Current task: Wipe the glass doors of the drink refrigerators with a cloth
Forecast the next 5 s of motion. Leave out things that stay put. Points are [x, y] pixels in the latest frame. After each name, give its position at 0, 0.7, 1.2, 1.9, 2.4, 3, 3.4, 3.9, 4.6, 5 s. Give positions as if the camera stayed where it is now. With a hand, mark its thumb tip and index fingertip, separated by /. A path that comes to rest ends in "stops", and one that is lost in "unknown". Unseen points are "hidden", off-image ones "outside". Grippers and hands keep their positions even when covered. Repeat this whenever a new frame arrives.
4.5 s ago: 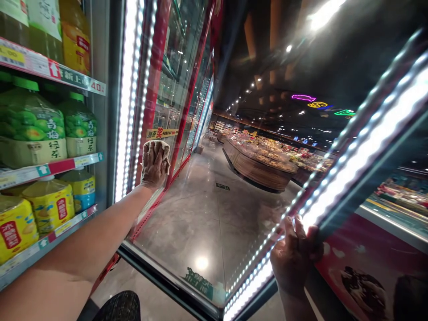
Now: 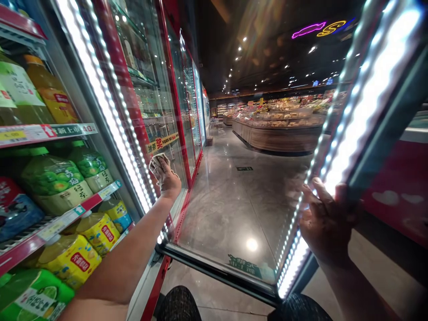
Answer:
beige cleaning cloth: hidden [165, 164] [172, 167] [195, 169] [214, 167] [216, 164] [241, 165] [263, 155] [292, 166] [305, 162]
right hand: [307, 203]/[301, 184] [309, 204]/[300, 185] [309, 203]/[302, 185] [311, 203]/[302, 185] [311, 204]/[305, 185] [314, 205]/[303, 185] [313, 206]/[301, 187] [313, 207]/[300, 188] [323, 183]/[367, 159] [331, 181]/[386, 148]

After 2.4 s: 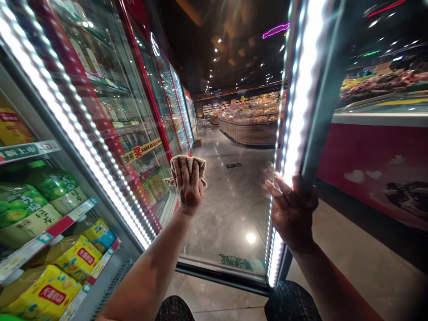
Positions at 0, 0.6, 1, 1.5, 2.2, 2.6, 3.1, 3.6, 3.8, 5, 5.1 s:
beige cleaning cloth: [188, 171] [188, 169] [211, 167] [227, 156] [254, 163] [264, 158] [263, 144] [259, 140] [259, 136] [222, 151] [223, 156]
left hand: [196, 179]/[192, 163] [203, 178]/[201, 161] [222, 180]/[222, 161] [236, 172]/[241, 150] [260, 176]/[270, 156] [273, 169]/[287, 149] [271, 158]/[289, 133] [271, 158]/[288, 133] [271, 152]/[287, 125] [234, 161]/[235, 138] [233, 165]/[236, 143]
right hand: [277, 196]/[266, 180] [278, 197]/[265, 180] [278, 197]/[264, 181] [278, 199]/[264, 183] [282, 176]/[304, 151] [287, 173]/[315, 141] [288, 173]/[314, 143] [287, 173]/[310, 143] stops

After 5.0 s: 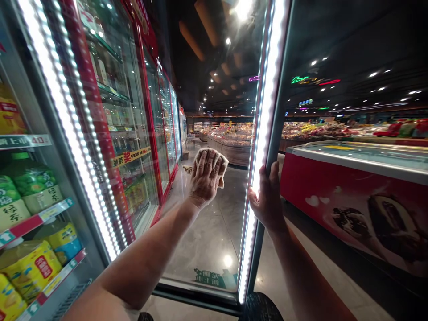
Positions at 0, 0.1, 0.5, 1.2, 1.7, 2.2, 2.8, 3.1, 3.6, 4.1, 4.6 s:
beige cleaning cloth: [209, 166] [209, 170] [203, 172] [174, 164] [176, 171] [159, 171] [146, 174] [130, 171] [118, 171] [110, 172] [104, 171]
left hand: [218, 175]/[220, 157] [217, 178]/[221, 161] [209, 179]/[212, 162] [184, 171]/[183, 153] [184, 177]/[184, 160] [170, 178]/[169, 161] [157, 179]/[154, 163] [144, 173]/[139, 159] [128, 170]/[123, 158] [121, 170]/[113, 158] [114, 171]/[105, 159]
right hand: [254, 189]/[265, 167] [254, 188]/[264, 167] [251, 187]/[264, 168] [248, 188]/[262, 168] [247, 188]/[261, 167] [248, 188]/[262, 166] [247, 189]/[262, 167] [247, 189]/[262, 166] [247, 188]/[261, 166] [245, 188]/[260, 166] [245, 180]/[255, 160]

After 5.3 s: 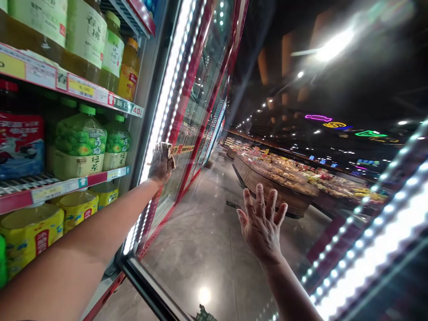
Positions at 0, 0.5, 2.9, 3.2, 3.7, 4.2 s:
beige cleaning cloth: [163, 157] [165, 156] [182, 146] [193, 151] [204, 153] [210, 156]
left hand: [171, 160]/[167, 145] [173, 159]/[169, 144] [193, 150]/[194, 135] [205, 160]/[208, 145] [213, 163]/[219, 148] [218, 169]/[225, 155]
right hand: [239, 209]/[247, 191] [232, 209]/[240, 189] [233, 190]/[238, 170] [232, 191]/[238, 170] [234, 190]/[240, 169] [254, 195]/[258, 174]

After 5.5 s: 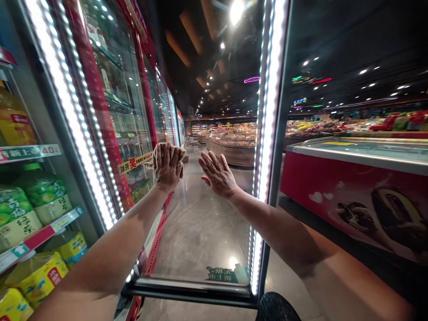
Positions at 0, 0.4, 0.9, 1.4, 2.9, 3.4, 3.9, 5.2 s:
beige cleaning cloth: [169, 158] [174, 148] [194, 152] [211, 150] [244, 155] [246, 146] [245, 148] [208, 144]
left hand: [182, 166]/[180, 150] [186, 158]/[185, 142] [204, 162]/[206, 146] [219, 163]/[228, 151] [250, 165]/[262, 152] [254, 157]/[261, 142] [253, 155]/[260, 142] [217, 152]/[221, 136]
right hand: [203, 177]/[198, 159] [205, 179]/[200, 162] [215, 181]/[210, 165] [226, 183]/[222, 167] [243, 190]/[247, 173] [257, 186]/[255, 171] stops

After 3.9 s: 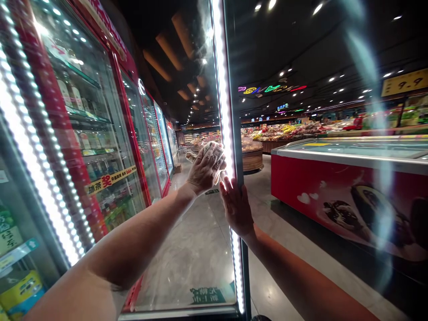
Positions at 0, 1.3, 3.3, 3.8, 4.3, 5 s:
beige cleaning cloth: [211, 160] [173, 159] hidden hidden [108, 176] [84, 186]
left hand: [219, 167]/[225, 153] [184, 166]/[187, 149] unknown
right hand: [228, 198]/[220, 184] [228, 198]/[218, 185] [226, 200]/[215, 186] [224, 199]/[214, 184] [218, 200]/[213, 183] [218, 200]/[213, 184]

